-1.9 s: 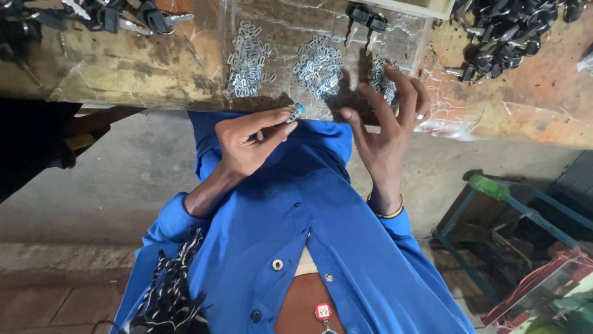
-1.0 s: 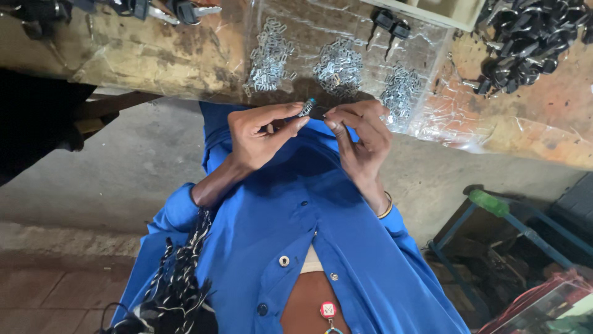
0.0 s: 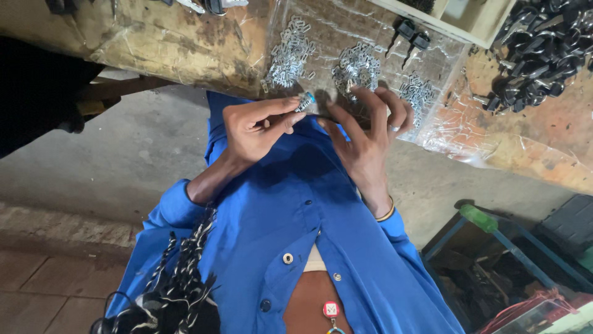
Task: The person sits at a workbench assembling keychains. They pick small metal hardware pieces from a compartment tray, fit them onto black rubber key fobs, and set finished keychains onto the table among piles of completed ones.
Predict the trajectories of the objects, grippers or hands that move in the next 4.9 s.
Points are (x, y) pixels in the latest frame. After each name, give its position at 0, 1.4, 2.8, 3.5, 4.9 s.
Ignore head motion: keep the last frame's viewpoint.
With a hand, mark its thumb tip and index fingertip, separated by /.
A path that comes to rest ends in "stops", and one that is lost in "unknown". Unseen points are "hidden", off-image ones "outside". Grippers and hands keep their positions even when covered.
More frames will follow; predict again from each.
small lock cylinder with blue cap: (306, 101) (317, 111) (355, 115) (355, 109) hidden
pair of black-headed keys: (411, 38) (411, 38) hidden (492, 129) hidden
left hand: (296, 117)/(294, 101) (303, 124)/(305, 111) (352, 116)/(362, 101) (352, 110)/(362, 94) (387, 129)/(401, 101)
right hand: (324, 120)/(331, 104) (318, 126)/(335, 112) (466, 50)/(453, 29) (560, 129)/(582, 114) outside

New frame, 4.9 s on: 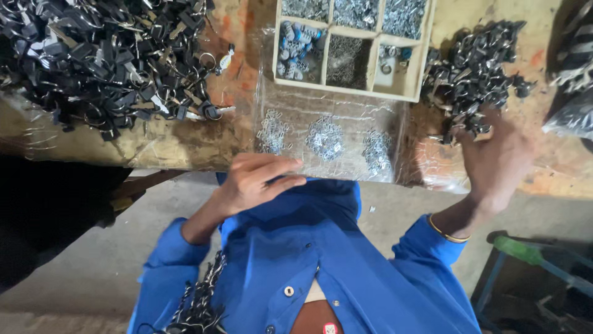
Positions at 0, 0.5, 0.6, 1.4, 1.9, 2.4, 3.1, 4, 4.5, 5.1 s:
pair of black-headed keys: hidden (457, 133) (455, 131) (367, 110) (366, 101) stops
left hand: (302, 180)/(299, 164) (279, 72)/(278, 52) (284, 62)/(281, 37) (295, 52)/(285, 52) (300, 49)/(294, 36) (330, 23)/(332, 9) (325, 28)/(326, 5) (325, 29)/(322, 9) (325, 28)/(324, 12) (326, 30)/(323, 16)
right hand: (461, 130)/(484, 110) (450, 132)/(459, 133) (453, 128)/(459, 130) (352, 117)/(359, 104) (337, 79)/(338, 70) (343, 46)/(346, 39) (348, 22)/(355, 12) (339, 15)/(332, 8) (347, 8)/(349, 3) (338, 19)/(334, 16)

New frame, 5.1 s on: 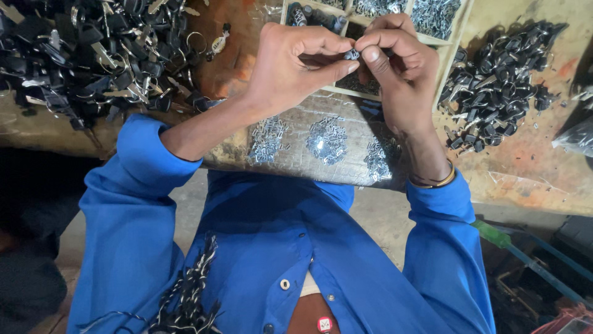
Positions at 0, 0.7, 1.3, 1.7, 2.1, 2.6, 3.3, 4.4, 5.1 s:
left hand: (351, 63)/(349, 47) (351, 64)/(349, 47) (347, 59)/(354, 37) (345, 56)/(356, 36) (343, 56)/(348, 36) (345, 58)/(347, 43) (344, 59)/(346, 47) (343, 54)/(341, 44) (340, 56)/(341, 46)
right hand: (365, 50)/(361, 46) (368, 53)/(368, 45) (376, 51)/(378, 42) (377, 47)/(385, 45) (367, 48)/(368, 44) (372, 51)/(371, 46) (371, 42)/(365, 43) (377, 51)/(378, 47) (358, 51)/(356, 42)

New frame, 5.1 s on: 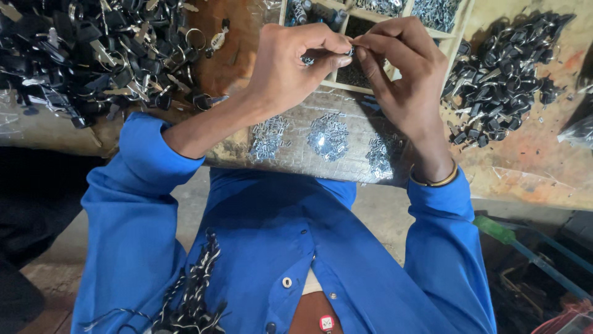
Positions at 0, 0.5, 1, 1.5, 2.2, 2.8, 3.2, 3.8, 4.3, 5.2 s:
small lock cylinder with blue cap: (351, 50) (352, 54) (316, 130) (288, 189) (309, 199) (308, 199) (310, 196) (302, 197) stops
right hand: (363, 50)/(361, 41) (404, 88)/(405, 74) (300, 188)/(311, 175) (318, 199)/(315, 195) (320, 206)/(321, 200) (335, 215)/(334, 216) (320, 205)/(323, 203) (317, 207)/(324, 198) (319, 204)/(330, 192) (305, 204)/(319, 197)

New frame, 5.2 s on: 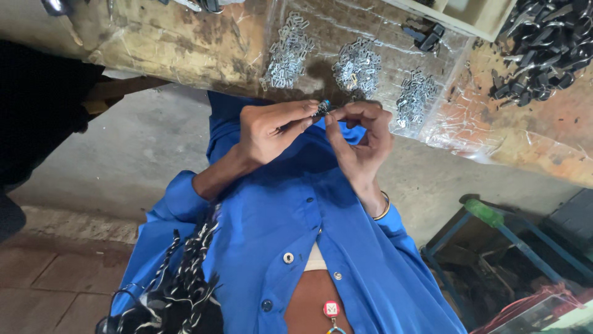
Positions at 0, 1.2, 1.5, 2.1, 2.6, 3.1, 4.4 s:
small lock cylinder with blue cap: (322, 108) (319, 111) (325, 117) (323, 117) (324, 112) (325, 112) (318, 124)
left hand: (310, 118)/(311, 106) (308, 123)/(308, 107) (309, 129)/(314, 121) (314, 128)/(314, 113) (315, 125)/(313, 110) (313, 124)/(315, 109) (305, 133)/(307, 121)
right hand: (327, 118)/(347, 109) (329, 125)/(350, 108) (326, 129)/(337, 126) (361, 122)/(398, 98) (359, 135)/(365, 128) (329, 124)/(344, 119) (337, 132)/(343, 118)

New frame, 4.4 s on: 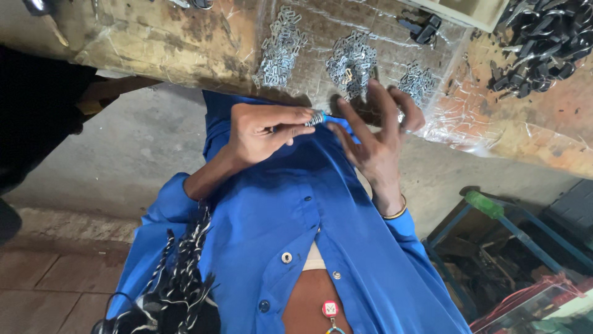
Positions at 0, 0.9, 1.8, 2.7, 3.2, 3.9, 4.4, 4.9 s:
pair of black-headed keys: (423, 30) (423, 30) (437, 32) (360, 118) hidden hidden hidden hidden
small lock cylinder with blue cap: (316, 118) (323, 109) (326, 110) (315, 104) hidden hidden hidden hidden
pair of black-headed keys: hidden hidden hidden hidden hidden (539, 58) (539, 58) (564, 62)
left hand: (303, 127)/(305, 114) (307, 121)/(312, 111) (331, 120)/(334, 101) (315, 111)/(279, 103) (313, 166)/(296, 146) (346, 52)/(337, 43) outside outside
right hand: (336, 126)/(342, 111) (321, 123)/(334, 118) (421, 54)/(441, 44) (350, 144)/(337, 120) (444, 134)/(431, 125) (537, 71)/(557, 53) (531, 65)/(544, 47) (578, 45)/(565, 55)

